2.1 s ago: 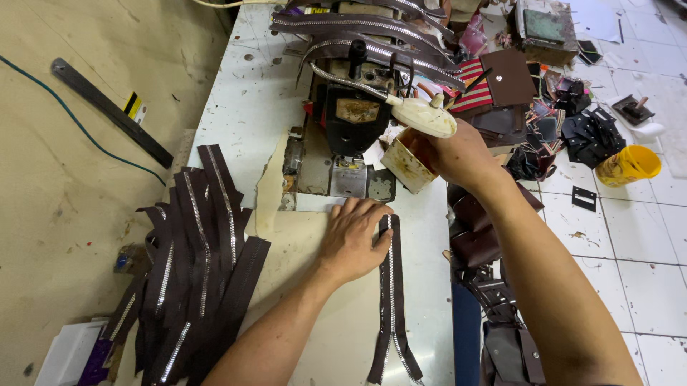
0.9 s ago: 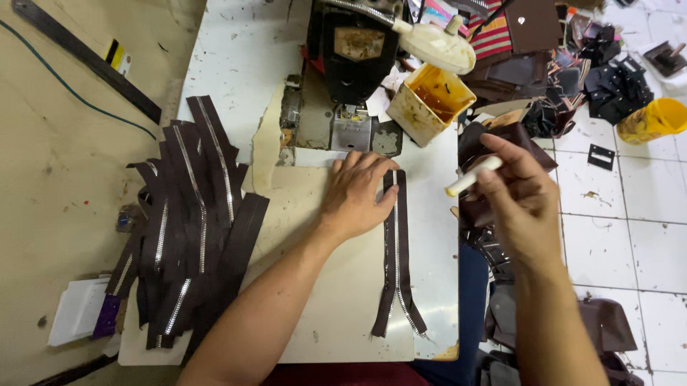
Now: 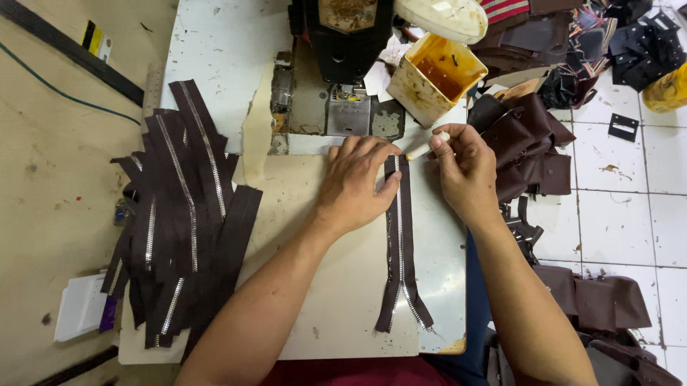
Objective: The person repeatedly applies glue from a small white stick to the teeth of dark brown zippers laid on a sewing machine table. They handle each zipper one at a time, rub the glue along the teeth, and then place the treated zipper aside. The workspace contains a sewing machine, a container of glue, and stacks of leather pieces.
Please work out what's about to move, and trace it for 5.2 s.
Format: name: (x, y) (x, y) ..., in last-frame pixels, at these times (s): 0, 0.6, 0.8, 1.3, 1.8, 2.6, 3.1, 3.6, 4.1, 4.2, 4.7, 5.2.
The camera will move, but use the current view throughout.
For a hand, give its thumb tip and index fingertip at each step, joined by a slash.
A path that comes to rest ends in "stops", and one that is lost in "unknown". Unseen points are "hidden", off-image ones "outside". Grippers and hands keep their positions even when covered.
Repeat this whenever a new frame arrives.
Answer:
small white glue stick: (427, 147) (435, 152) (433, 153) (428, 155) (433, 165) (431, 178) (426, 193) (432, 193) (433, 207) (434, 204) (434, 218) (430, 235)
right hand: (434, 136)/(434, 132) (443, 143)/(444, 136) (441, 146)/(442, 139) (436, 146)/(436, 139) (437, 158)/(441, 148) (435, 173)/(438, 163) (425, 191)/(430, 187) (439, 191)/(441, 182) (439, 202)/(441, 194) (441, 200)/(442, 192) (440, 214)/(441, 206) (432, 235)/(432, 232)

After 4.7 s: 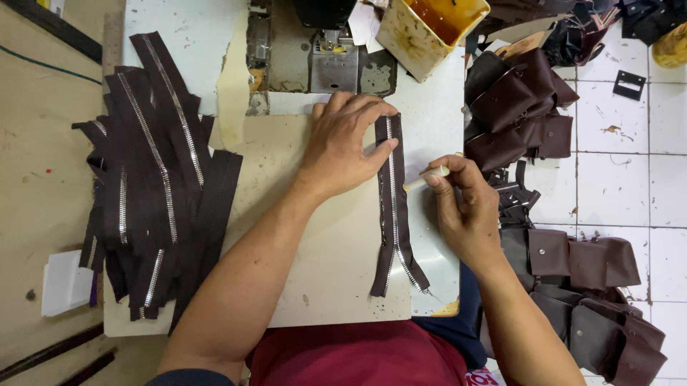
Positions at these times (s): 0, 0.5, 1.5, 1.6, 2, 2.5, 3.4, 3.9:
small white glue stick: (425, 179) (421, 197) (423, 211) (421, 220) (442, 205) (433, 203) (432, 233) (425, 225)
right hand: (432, 175)/(433, 166) (423, 197)/(423, 194) (424, 214)/(427, 211) (417, 222)/(421, 220) (454, 202)/(453, 193) (438, 202)/(442, 195) (439, 236)/(436, 227) (431, 226)/(427, 222)

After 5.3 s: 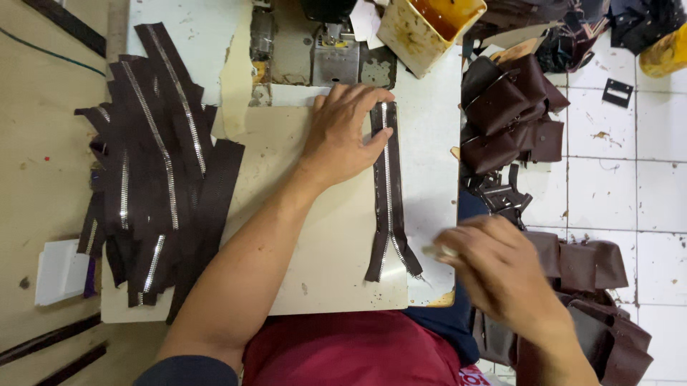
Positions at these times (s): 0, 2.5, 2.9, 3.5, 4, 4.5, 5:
small white glue stick: (440, 252) hidden hidden (408, 212) (444, 224) (436, 251) (358, 280)
dark brown zipper with silver teeth: (388, 191) outside outside outside hidden hidden hidden
left hand: (388, 133)/(390, 103) outside outside outside outside (398, 315)/(404, 275) (368, 297)/(383, 278)

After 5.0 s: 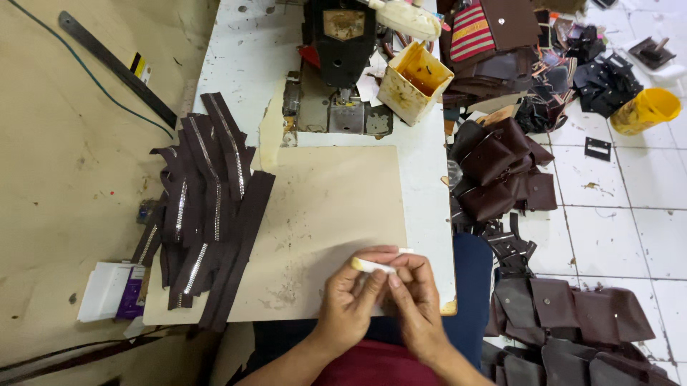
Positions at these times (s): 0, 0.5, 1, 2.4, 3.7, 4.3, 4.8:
small white glue stick: (372, 267) (337, 235) (343, 236) (371, 254) hidden (407, 289) (411, 292)
dark brown zipper with silver teeth: (233, 146) (233, 146) (233, 146) (233, 146) (298, 149) (393, 230) (397, 229)
left hand: (382, 273)/(394, 260) (348, 243)/(354, 238) (354, 245)/(359, 242) (375, 270)/(381, 250) (294, 124)/(266, 86) (393, 198)/(365, 167) (398, 154)/(393, 154)
right hand: (393, 280)/(392, 268) (406, 242)/(409, 217) (422, 273)/(421, 227) (391, 259)/(372, 256) unknown

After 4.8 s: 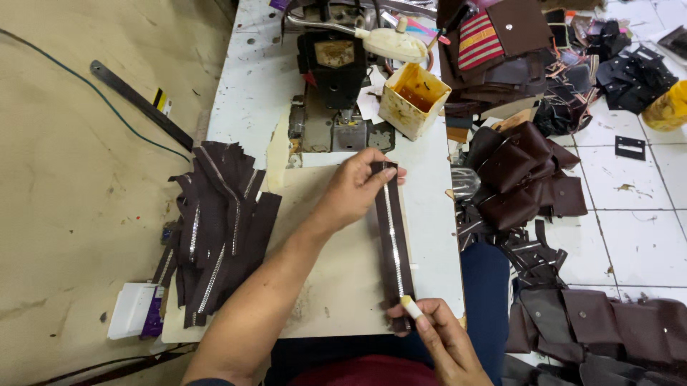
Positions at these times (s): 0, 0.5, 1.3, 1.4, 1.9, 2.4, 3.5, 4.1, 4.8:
small white glue stick: (411, 308) (406, 300) (412, 310) (420, 306) (349, 188) (338, 178) stops
dark brown zipper with silver teeth: (394, 244) (392, 240) (400, 248) (391, 235) (280, 264) (316, 295) (389, 305) (430, 285) (454, 290)
left hand: (394, 170)/(388, 170) (391, 176)/(388, 164) (397, 183)/(394, 176) (377, 172)/(374, 162) (280, 231)/(269, 211) (326, 256)/(322, 251) (370, 263)/(358, 240) (383, 269)/(362, 239) (406, 282)/(390, 252)
right hand: (421, 318)/(399, 312) (415, 312)/(398, 304) (418, 318)/(407, 312) (425, 315)/(415, 309) (348, 204)/(354, 172) (361, 238)/(349, 240) (430, 242)/(401, 259) (417, 273)/(426, 236) (437, 287)/(449, 251)

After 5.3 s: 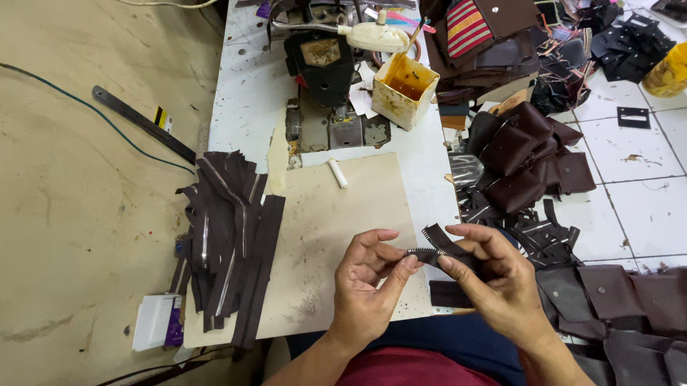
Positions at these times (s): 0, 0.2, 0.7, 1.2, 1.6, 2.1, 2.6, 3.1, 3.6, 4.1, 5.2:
dark brown zipper with silver teeth: (464, 266) (467, 267) (479, 267) (482, 271) (480, 272) (480, 272) (483, 274) (481, 274) (430, 216) (393, 192) (387, 182)
left hand: (413, 261)/(396, 236) (415, 263)/(398, 239) (427, 280)/(411, 250) (427, 279)/(412, 251) (427, 280)/(413, 252) (427, 282)/(414, 253) (429, 286)/(418, 257) (434, 290)/(418, 257) (369, 166)/(371, 140) (401, 188)/(389, 162) (399, 206)/(387, 169)
right hand: (444, 265)/(450, 230) (446, 266)/(448, 232) (458, 274)/(446, 245) (457, 273)/(444, 247) (456, 273)/(442, 248) (456, 274)/(441, 250) (462, 280)/(444, 252) (461, 281)/(442, 250) (457, 252)/(448, 220) (408, 220)/(405, 197) (403, 215)/(402, 178)

